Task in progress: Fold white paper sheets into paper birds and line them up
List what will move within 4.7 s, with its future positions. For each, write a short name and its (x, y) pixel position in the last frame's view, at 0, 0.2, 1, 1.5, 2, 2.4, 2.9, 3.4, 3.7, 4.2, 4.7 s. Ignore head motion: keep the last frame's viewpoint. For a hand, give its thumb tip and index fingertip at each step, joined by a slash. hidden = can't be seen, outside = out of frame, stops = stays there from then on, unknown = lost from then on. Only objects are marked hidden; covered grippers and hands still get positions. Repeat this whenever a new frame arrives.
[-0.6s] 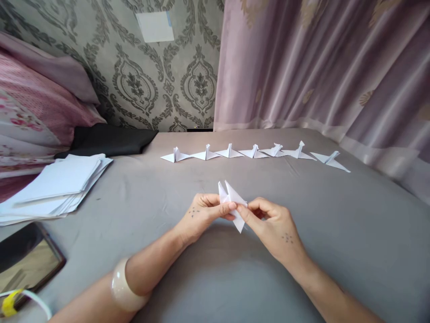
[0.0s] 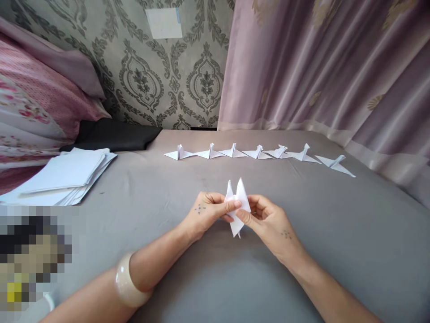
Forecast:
white folded paper bird: (237, 208) (238, 213) (248, 202) (254, 198) (251, 206) (240, 218) (244, 210) (249, 207) (249, 206) (246, 217) (249, 220)
left hand: (243, 203)/(241, 210) (244, 201)/(241, 219) (251, 220)/(253, 226) (257, 222)/(248, 228) (253, 214)/(246, 210) (245, 208)/(243, 209) (244, 212)/(248, 205) (247, 212)/(249, 207) (251, 213)/(252, 208) (253, 212)/(254, 214) (259, 220)/(256, 218)
right hand: (237, 209)/(238, 205) (238, 210)/(240, 217) (252, 196)/(252, 202) (258, 191)/(259, 197) (255, 196)/(257, 207) (240, 211)/(249, 226) (256, 207)/(256, 213) (258, 218)/(260, 217) (258, 216)/(257, 218) (257, 215)/(254, 216) (259, 211)/(263, 221)

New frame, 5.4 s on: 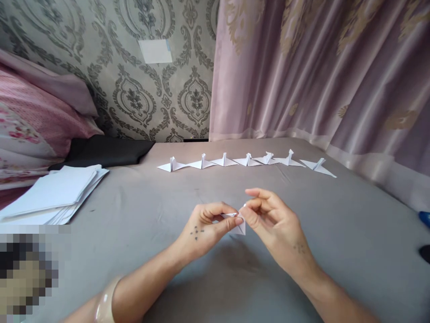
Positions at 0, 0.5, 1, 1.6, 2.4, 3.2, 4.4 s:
white folded paper bird: (236, 222) (230, 211) (233, 209) (235, 208) (235, 212) (231, 211) (226, 210)
left hand: (246, 219)/(241, 225) (234, 202)/(235, 209) (231, 200)/(234, 201) (228, 213)/(236, 208) (228, 201)/(231, 197) (235, 209)/(228, 213) (223, 196)/(230, 199)
right hand: (243, 211)/(245, 198) (234, 215)/(231, 210) (239, 205)/(236, 209) (244, 210)/(239, 214) (240, 202)/(240, 202) (237, 209)/(238, 209) (236, 202)/(232, 205)

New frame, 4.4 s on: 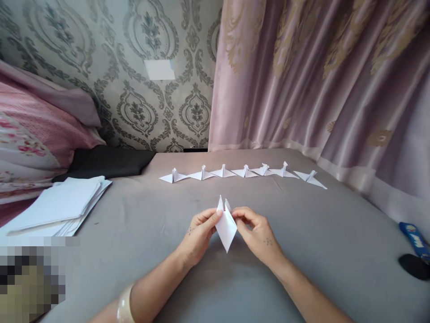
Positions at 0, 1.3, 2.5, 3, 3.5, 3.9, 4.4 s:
white folded paper bird: (226, 224) (219, 236) (219, 234) (220, 234) (220, 233) (216, 223) (224, 226)
left hand: (223, 211)/(230, 213) (217, 224)/(217, 224) (212, 228)/(210, 235) (214, 239)/(217, 244) (211, 244)/(213, 247) (217, 231)/(214, 230) (225, 225)/(224, 228)
right hand: (235, 217)/(231, 219) (230, 235)/(218, 230) (227, 229)/(228, 237) (229, 234)/(221, 234) (242, 240)/(228, 236) (232, 234)/(218, 227) (229, 221)/(226, 231)

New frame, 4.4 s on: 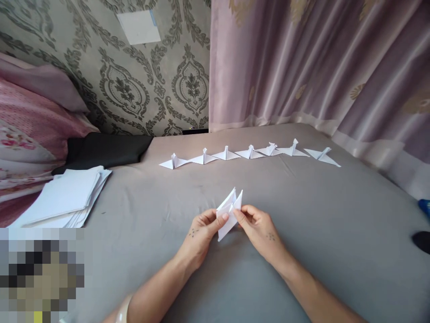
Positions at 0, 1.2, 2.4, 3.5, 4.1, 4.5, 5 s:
left hand: (230, 214)/(230, 215) (219, 224)/(220, 225) (221, 224)/(228, 222) (220, 222)/(221, 212) (217, 215)/(223, 215) (216, 216)/(222, 214) (220, 219)/(220, 207)
right hand: (235, 209)/(232, 217) (237, 218)/(231, 220) (237, 217)/(228, 216) (243, 233)/(227, 231) (239, 218)/(233, 215) (233, 219)/(225, 214) (233, 219)/(232, 206)

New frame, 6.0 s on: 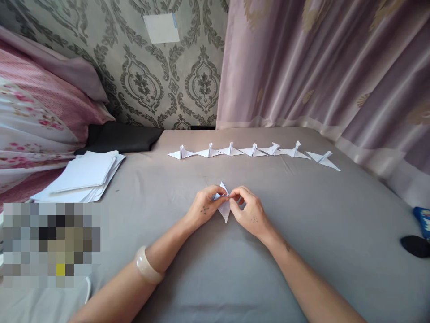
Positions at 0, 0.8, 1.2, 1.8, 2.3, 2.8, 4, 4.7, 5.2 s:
left hand: (227, 197)/(227, 197) (227, 198)/(229, 199) (227, 198)/(229, 199) (227, 199)/(230, 200) (226, 197)/(229, 200) (228, 197)/(231, 199) (225, 197)/(228, 196) (226, 196)/(230, 197) (221, 190)/(224, 191)

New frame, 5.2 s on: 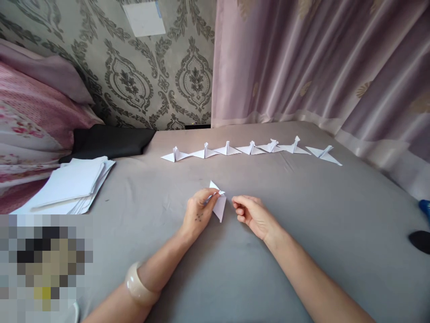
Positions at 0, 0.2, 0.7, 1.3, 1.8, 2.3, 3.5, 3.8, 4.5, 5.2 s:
left hand: (218, 194)/(222, 195) (215, 194)/(214, 191) (215, 209)/(219, 198) (217, 206)/(217, 191) (219, 202)/(222, 201) (220, 200)/(222, 201) (220, 202)/(226, 201) (222, 203)/(227, 199) (223, 202)/(229, 200) (221, 202)/(227, 203)
right hand: (231, 199)/(235, 206) (227, 204)/(225, 206) (225, 211)/(218, 203) (231, 203)/(224, 204) (229, 202)/(226, 201) (227, 203)/(225, 202) (225, 198)/(222, 201) (225, 197)/(223, 199) (225, 197)/(227, 202) (226, 199)/(227, 203)

